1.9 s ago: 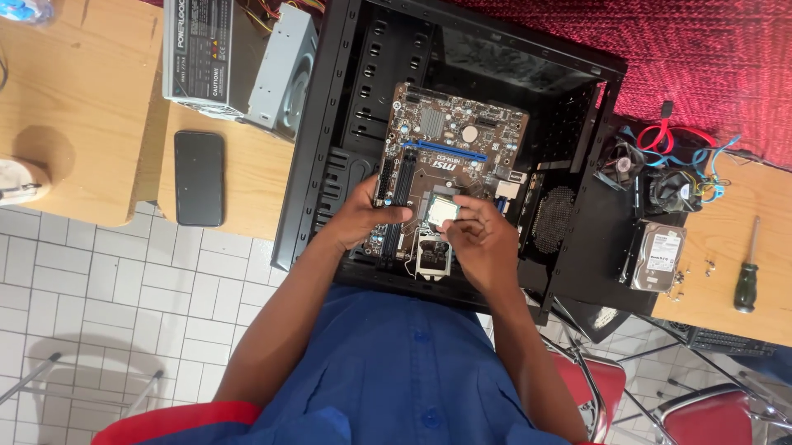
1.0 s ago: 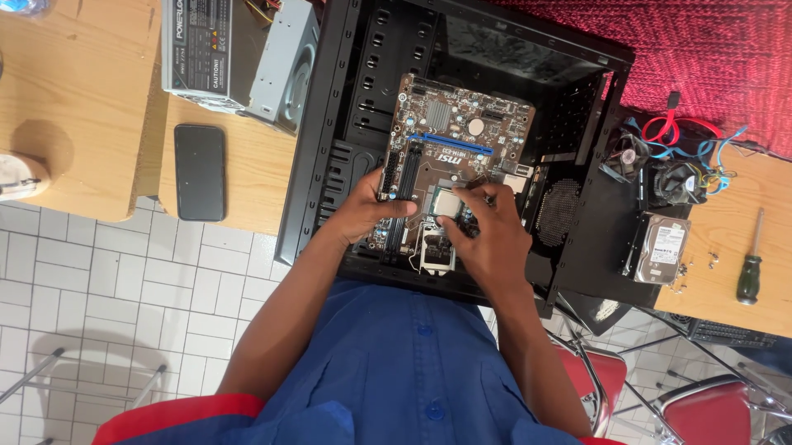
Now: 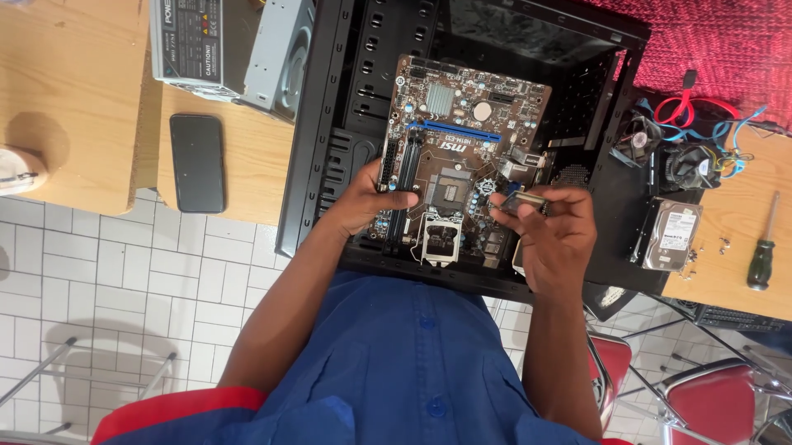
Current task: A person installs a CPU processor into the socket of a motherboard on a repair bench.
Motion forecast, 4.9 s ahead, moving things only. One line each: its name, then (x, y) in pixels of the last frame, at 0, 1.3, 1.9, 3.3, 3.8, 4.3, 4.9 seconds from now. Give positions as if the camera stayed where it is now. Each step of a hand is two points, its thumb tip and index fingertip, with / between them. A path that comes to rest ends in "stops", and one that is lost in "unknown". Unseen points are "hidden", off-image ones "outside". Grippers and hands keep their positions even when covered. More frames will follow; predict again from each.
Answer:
square silver CPU chip: (530, 199) (450, 204) (448, 191) stops
right hand: (527, 208)/(546, 192) (459, 204)/(468, 186) (463, 190)/(466, 176) (444, 205)/(447, 177) (445, 205)/(447, 178) (449, 207)/(446, 181) (449, 213)/(442, 184)

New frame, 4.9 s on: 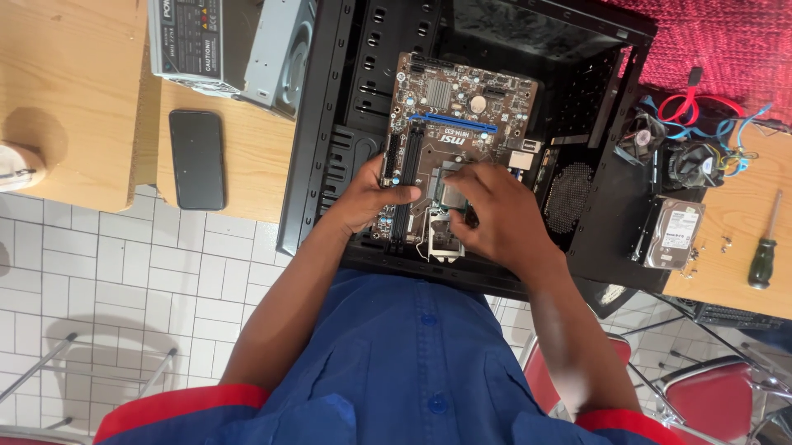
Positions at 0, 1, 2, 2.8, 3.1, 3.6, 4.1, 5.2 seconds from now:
brown MSI motherboard: (455, 155) (459, 156) (458, 157) (539, 202) (540, 208) (516, 199) (527, 213) (529, 224)
square silver CPU chip: (453, 193) (522, 195) (524, 200) (688, 321) (646, 331) (590, 293) (613, 301) (620, 308)
left hand: (422, 197)/(419, 165) (421, 197)/(418, 167) (424, 198)/(420, 169) (443, 280)/(438, 254) (448, 286)/(444, 255) (448, 278)/(441, 246) (448, 293)/(440, 265) (448, 302)/(435, 282)
right hand: (454, 210)/(447, 181) (525, 203)/(528, 172) (551, 205)/(540, 198) (639, 340)/(737, 355) (604, 338)/(696, 363) (558, 308)/(645, 329) (577, 316)/(678, 347) (580, 325)/(685, 350)

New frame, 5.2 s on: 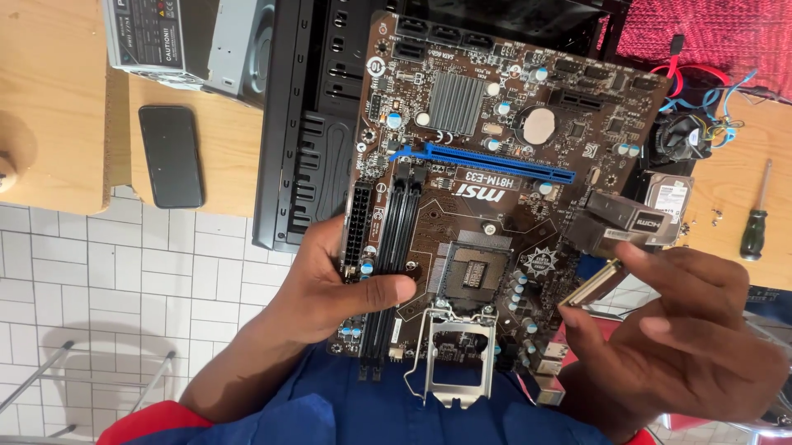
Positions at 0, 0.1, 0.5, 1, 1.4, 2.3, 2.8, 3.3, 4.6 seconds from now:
brown MSI motherboard: (493, 200) (493, 200) (490, 201) (488, 197) (487, 207) (471, 226) (480, 225) (476, 219) (481, 189)
square silver CPU chip: (594, 284) (594, 284) (606, 291) (605, 291) (559, 284) (463, 271) (469, 270) (468, 261) (473, 244)
left hand: (411, 286)/(400, 267) (411, 286)/(409, 256) (412, 284)/(401, 263) (411, 281)/(412, 246) (414, 279)/(401, 254) (407, 279)/(420, 239) (414, 284)/(421, 248) (409, 282)/(414, 248) (425, 260)/(410, 250)
right hand: (556, 304)/(659, 324) (558, 308)/(659, 325) (570, 308)/(676, 328) (569, 314)/(681, 330) (550, 344)/(589, 323) (502, 314)/(434, 312) (504, 316)/(443, 312) (498, 307)/(444, 299) (486, 244)/(577, 167)

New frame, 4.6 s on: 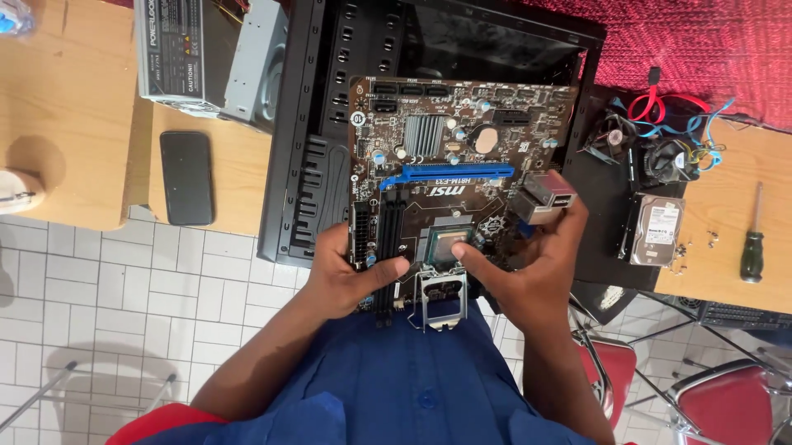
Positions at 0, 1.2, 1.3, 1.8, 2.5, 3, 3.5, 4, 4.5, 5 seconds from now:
brown MSI motherboard: (455, 198) (428, 192) (422, 190) stops
square silver CPU chip: (449, 248) (430, 220) (426, 215) (424, 214) (426, 216) (430, 223) (423, 215) (421, 221) stops
left hand: (406, 263)/(393, 255) (396, 227)/(384, 215) (394, 224)/(382, 211) (392, 223)/(382, 205) (396, 228)/(384, 210) (397, 233)/(384, 217) (386, 216)/(353, 160) (401, 207)/(406, 190) (398, 212)/(402, 206) (412, 249)/(404, 246)
right hand: (460, 247)/(540, 178) (467, 244)/(499, 185) (459, 265)/(497, 185) (447, 295)/(507, 183) (454, 256)/(509, 180) (482, 224)/(491, 199) (483, 232)/(490, 200) (473, 237)/(485, 210) (465, 234)/(476, 202) (468, 233)/(480, 201)

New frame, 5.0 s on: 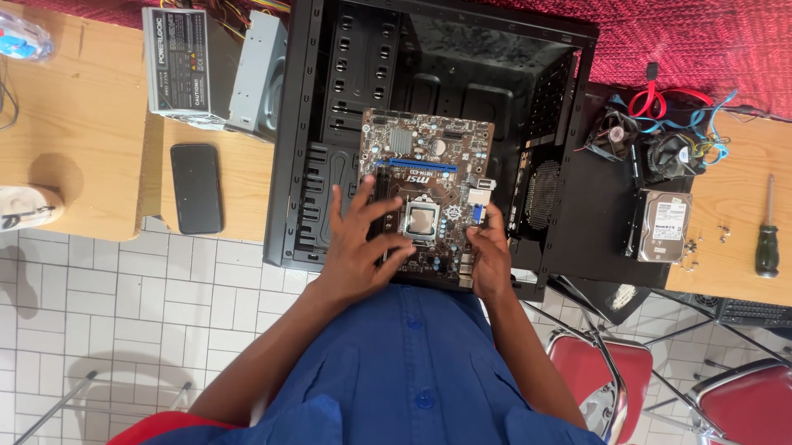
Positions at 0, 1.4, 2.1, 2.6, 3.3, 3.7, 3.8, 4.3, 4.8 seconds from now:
left hand: (414, 250)/(407, 248) (412, 225)/(364, 155) (402, 210)/(357, 152) (399, 203)/(358, 154) (401, 202)/(358, 155) (397, 202)/(354, 156) (398, 203)/(354, 155) (401, 207)/(356, 154) (413, 216)/(355, 155)

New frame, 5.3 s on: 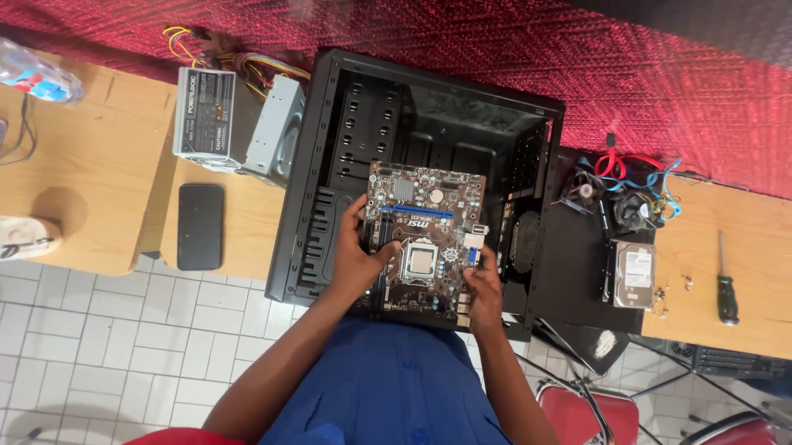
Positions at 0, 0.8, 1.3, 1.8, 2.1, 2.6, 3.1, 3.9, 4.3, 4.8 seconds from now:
brown MSI motherboard: (421, 240) (425, 237) (425, 238) (426, 245) (427, 236) (434, 240) (448, 231) (444, 239) (436, 245) (435, 241)
square silver CPU chip: (421, 261) (423, 259) (426, 257) (427, 265) (426, 260) (432, 262) (447, 251) (444, 261) (437, 264) (436, 259)
left hand: (398, 245)/(360, 196) (401, 241)/(374, 202) (413, 246)/(387, 209) (399, 235)/(387, 218) (397, 211)/(392, 218) (401, 217)/(399, 208) (397, 303)/(378, 233) (398, 248)/(395, 222) (382, 247)/(384, 232) (404, 265)/(386, 227)
right hand: (468, 273)/(477, 244) (475, 274)/(484, 250) (474, 270)/(481, 243) (470, 274)/(478, 244) (473, 275)/(483, 245) (478, 271)/(491, 250) (485, 271)/(496, 246) (483, 275)/(489, 250) (476, 284)/(489, 251) (463, 277)/(484, 245)

